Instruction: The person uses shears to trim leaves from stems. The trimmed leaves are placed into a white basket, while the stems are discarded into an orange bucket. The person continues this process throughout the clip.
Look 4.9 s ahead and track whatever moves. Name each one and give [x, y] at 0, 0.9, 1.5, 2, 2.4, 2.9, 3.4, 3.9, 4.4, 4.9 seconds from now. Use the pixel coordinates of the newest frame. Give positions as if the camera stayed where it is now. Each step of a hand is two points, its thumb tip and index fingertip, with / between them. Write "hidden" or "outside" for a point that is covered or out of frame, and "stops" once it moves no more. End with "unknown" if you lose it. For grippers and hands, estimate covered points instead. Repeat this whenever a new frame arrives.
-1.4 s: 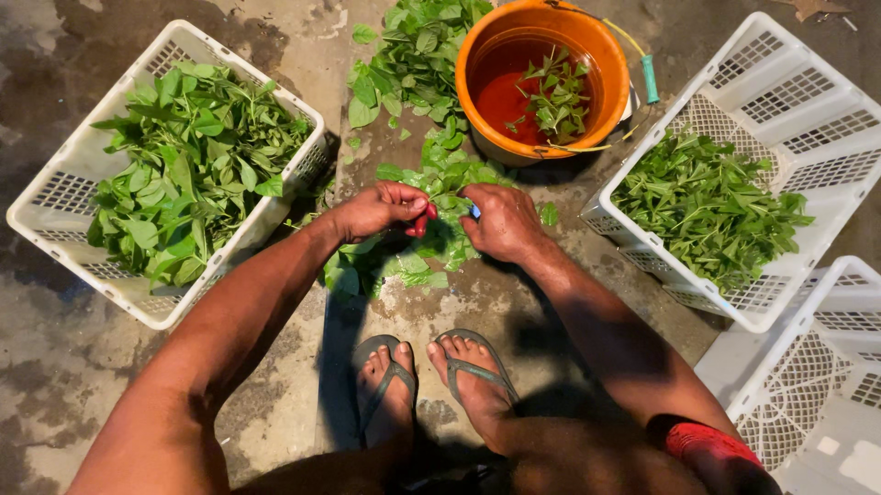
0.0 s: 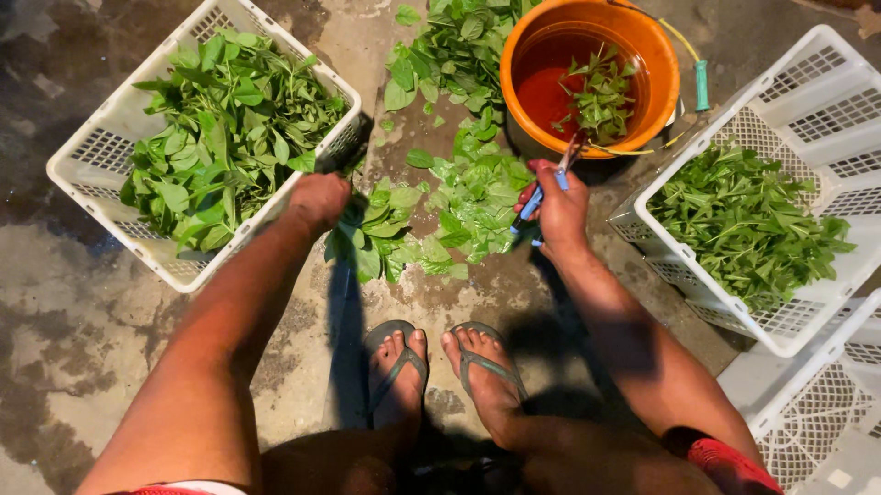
blue-handled shears: [553, 180] [508, 211] [507, 193] [519, 188] [503, 205] [497, 200] [508, 193] [509, 193] [514, 195] [521, 181]
green leafy sprig: hidden [418, 191] [467, 161] [478, 154] [477, 147] [480, 155] [480, 164] [479, 176] stops
left hand: [330, 206]/[334, 201] [395, 175]/[401, 182] [436, 163]/[443, 156] [450, 165]/[457, 158] [445, 156]/[449, 144] [455, 166]/[457, 157] [451, 173]/[457, 168] [447, 179]/[455, 180] [443, 180]/[451, 185] [444, 184]/[448, 192]
right hand: [543, 164]/[530, 165] [488, 216]/[490, 211] [477, 195]/[480, 184] [492, 190]/[496, 180] [485, 223]/[491, 200] [476, 218]/[488, 198] [491, 215]/[501, 190] [494, 218]/[503, 192] [502, 216]/[508, 188] [494, 197]/[493, 182]

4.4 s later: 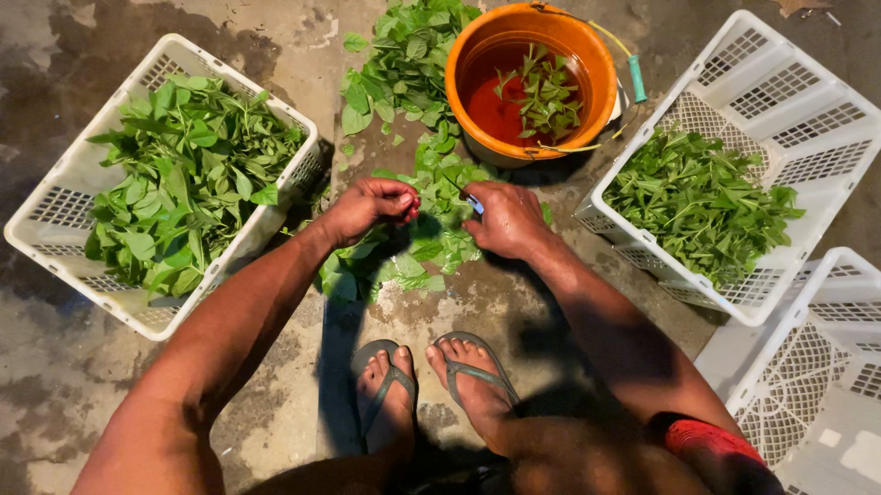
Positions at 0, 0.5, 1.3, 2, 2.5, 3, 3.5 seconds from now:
blue-handled shears: [475, 205] [480, 190] [531, 179] [469, 218] [453, 203] [462, 202] [467, 209]
green leafy sprig: hidden hidden [356, 233] [404, 188] [431, 194] [434, 202] [438, 213]
left hand: [407, 198]/[415, 202] [408, 202]/[413, 209] [351, 257]/[333, 249] [379, 208]/[383, 201] [407, 211]/[412, 207] [407, 219]/[415, 218] [411, 227]/[419, 228]
right hand: [467, 227]/[468, 199] [456, 209]/[453, 195] [509, 168]/[512, 157] [452, 230]/[456, 214] [451, 221]/[455, 203] [462, 224]/[455, 194] [471, 237]/[460, 208]

